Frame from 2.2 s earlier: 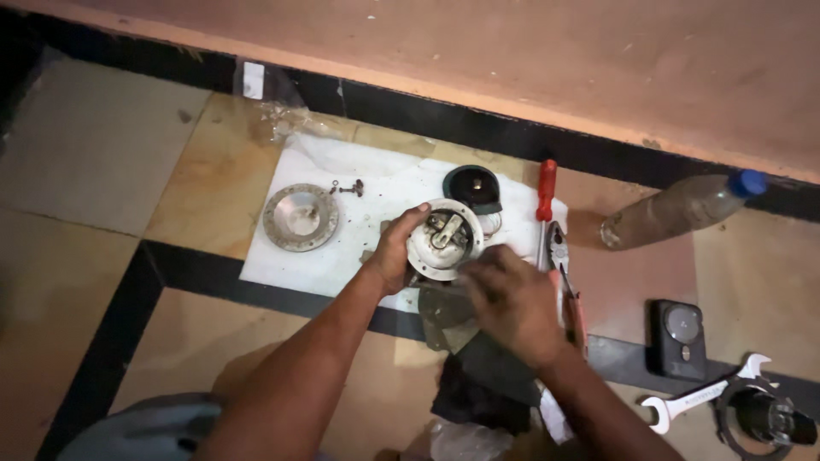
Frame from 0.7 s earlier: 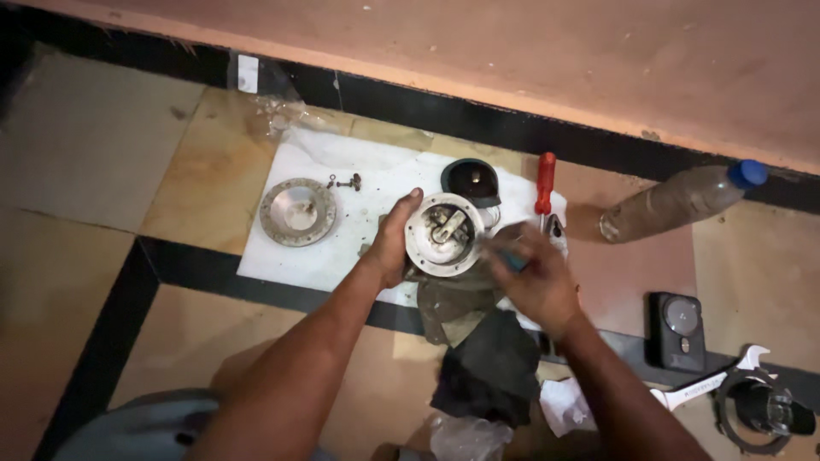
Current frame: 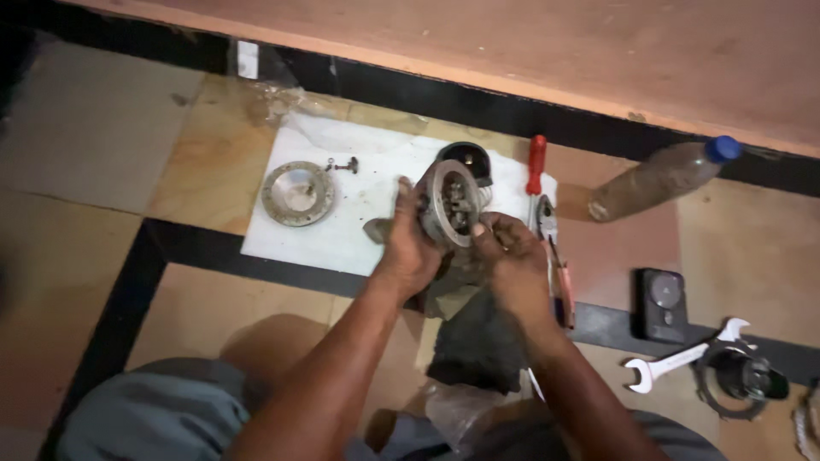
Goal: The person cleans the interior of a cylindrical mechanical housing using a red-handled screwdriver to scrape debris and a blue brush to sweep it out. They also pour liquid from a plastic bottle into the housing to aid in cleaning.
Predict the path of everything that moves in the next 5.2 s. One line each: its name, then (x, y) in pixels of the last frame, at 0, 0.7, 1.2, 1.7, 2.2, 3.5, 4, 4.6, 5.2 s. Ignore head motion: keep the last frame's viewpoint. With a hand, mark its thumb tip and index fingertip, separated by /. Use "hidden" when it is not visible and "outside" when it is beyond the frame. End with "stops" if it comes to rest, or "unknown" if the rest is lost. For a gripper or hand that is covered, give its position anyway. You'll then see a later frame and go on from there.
cylindrical metal housing: (451, 204) (442, 190) (437, 186) (438, 182) (440, 187) stops
small blue-grey scrubbing piece: (484, 232) (481, 203) (484, 201) (477, 212) (481, 199) (471, 219) (466, 224) (472, 213) (478, 216)
left hand: (397, 182)/(448, 170) (395, 166)/(439, 157) (390, 164)/(432, 154) (389, 156)/(435, 148) (393, 149)/(440, 150) (397, 140)/(451, 149) stops
right hand: (482, 229)/(484, 225) (471, 224)/(464, 207) (469, 218)/(471, 197) (472, 233)/(468, 213) (476, 219)/(475, 200) (470, 237)/(462, 217) (461, 235)/(459, 220) (469, 230)/(464, 217) (475, 232)/(472, 216)

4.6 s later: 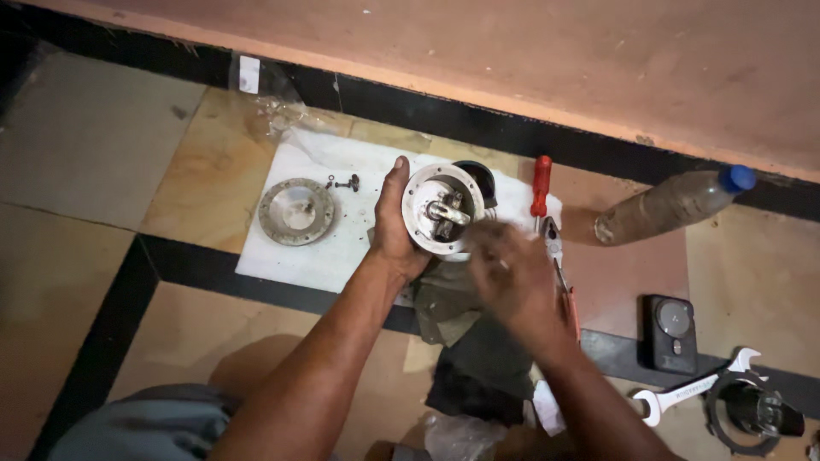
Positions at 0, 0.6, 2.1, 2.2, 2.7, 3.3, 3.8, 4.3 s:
cylindrical metal housing: (442, 210) (442, 211) (446, 210) (453, 213) (453, 218) (465, 241) (447, 223) (451, 228)
small blue-grey scrubbing piece: (475, 237) (481, 239) (511, 244) (518, 240) (487, 246) (507, 250) (485, 280) (499, 262)
left hand: (397, 162)/(454, 172) (394, 159)/(456, 170) (395, 163)/(459, 174) (406, 163)/(471, 175) (411, 178)/(455, 179) (441, 191)/(482, 206) (412, 181)/(463, 191) (423, 179)/(472, 195)
right hand: (471, 254)/(467, 241) (478, 254)/(475, 238) (502, 249)/(518, 217) (512, 234)/(519, 214) (477, 252)/(496, 232) (495, 234)/(502, 247) (486, 251)/(499, 268) (494, 239)/(503, 252)

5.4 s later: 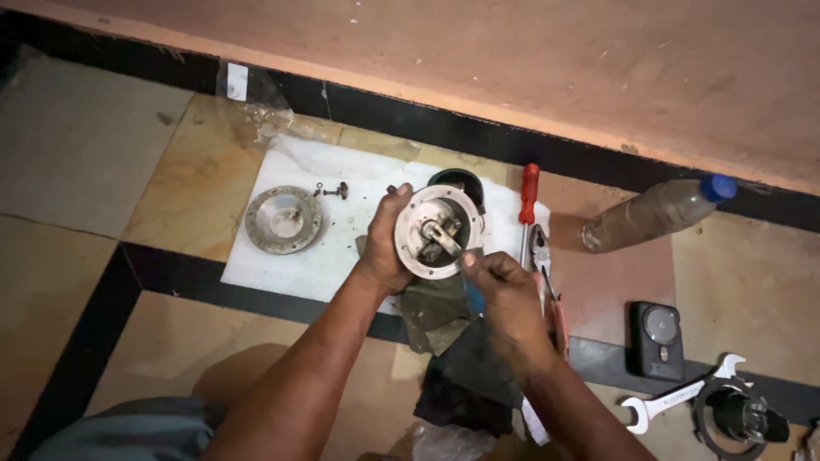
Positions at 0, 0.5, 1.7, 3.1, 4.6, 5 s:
cylindrical metal housing: (438, 232) (449, 246) (442, 238) (439, 237) (431, 231) (438, 235)
small blue-grey scrubbing piece: (473, 283) (501, 260) (488, 259) (489, 268) (459, 294) (491, 264)
left hand: (403, 187)/(455, 198) (421, 194)/(463, 207) (405, 193)/(450, 204) (402, 186)/(446, 197) stops
right hand: (476, 245)/(481, 264) (492, 238)/(490, 246) (471, 249)/(485, 281) (478, 248)/(486, 267) (461, 263)/(473, 278) (475, 246)/(477, 266)

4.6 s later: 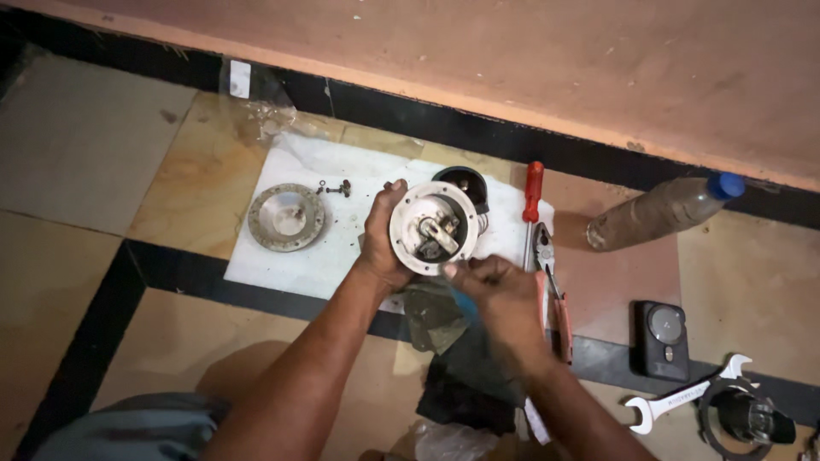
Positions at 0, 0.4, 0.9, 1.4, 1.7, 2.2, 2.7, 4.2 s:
cylindrical metal housing: (433, 228) (440, 233) (435, 241) (435, 236) (441, 239) (448, 276) (431, 281) (461, 266)
small blue-grey scrubbing piece: (461, 292) (493, 261) (486, 263) (468, 293) (480, 285) (489, 269) (489, 287) (500, 236)
left hand: (396, 183)/(452, 195) (402, 185)/(453, 198) (409, 194)/(454, 212) (404, 193)/(453, 210) (412, 194)/(461, 210) (440, 214)/(471, 230) (440, 216)/(469, 245) (431, 195)/(488, 227)
right hand: (464, 261)/(476, 276) (478, 243)/(479, 263) (475, 250)/(481, 271) (468, 256)/(481, 277) (482, 251)/(495, 269) (479, 250)/(490, 268) (472, 265)/(491, 271) (497, 241)/(493, 223)

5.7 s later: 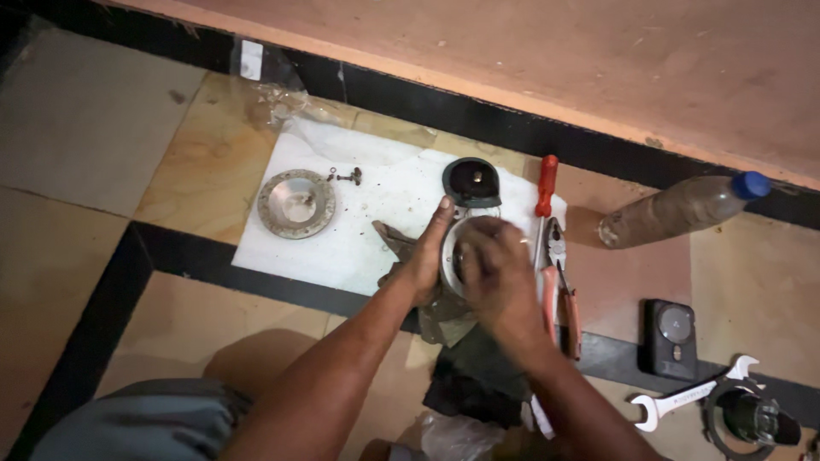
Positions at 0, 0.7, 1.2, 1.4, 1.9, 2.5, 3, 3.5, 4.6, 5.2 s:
small blue-grey scrubbing piece: hidden hidden hidden (498, 248) (491, 248) (492, 249) (456, 285) (488, 257) (485, 249) hidden
right hand: (469, 246)/(469, 232) (478, 241)/(474, 225) (469, 244)/(470, 233) (482, 239)/(479, 225) (474, 246)/(472, 225) (480, 245)/(479, 230) (446, 290)/(442, 269) (468, 258)/(463, 239) (467, 251)/(463, 238) (465, 274)/(453, 259)

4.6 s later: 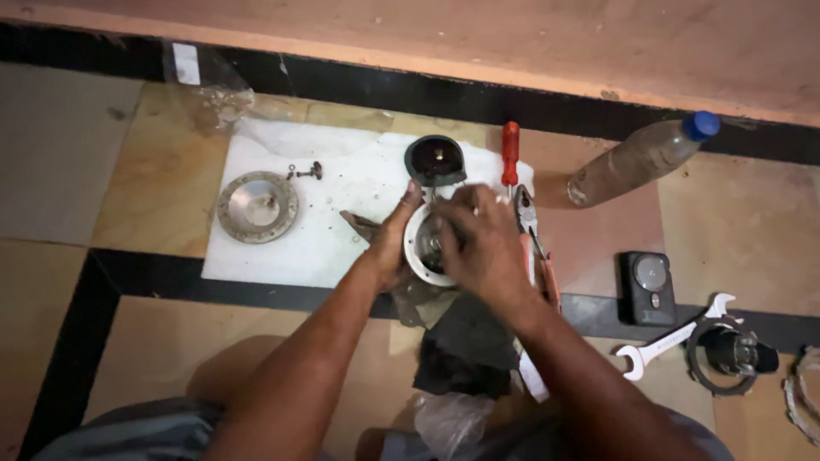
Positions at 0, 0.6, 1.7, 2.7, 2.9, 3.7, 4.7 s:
small blue-grey scrubbing piece: (452, 225) hidden hidden (473, 205) (456, 206) (464, 211) (465, 213)
left hand: (406, 183)/(456, 204) (415, 184)/(464, 209) (421, 185)/(457, 202) (405, 189)/(450, 203) (414, 197)/(450, 204) (420, 203)/(450, 207) (421, 203)/(448, 210)
right hand: (434, 231)/(428, 218) (435, 254)/(420, 241) (425, 252)/(421, 235) (462, 206)/(463, 199) (454, 213)/(459, 193) (453, 214)/(453, 210) (453, 213)/(445, 209)

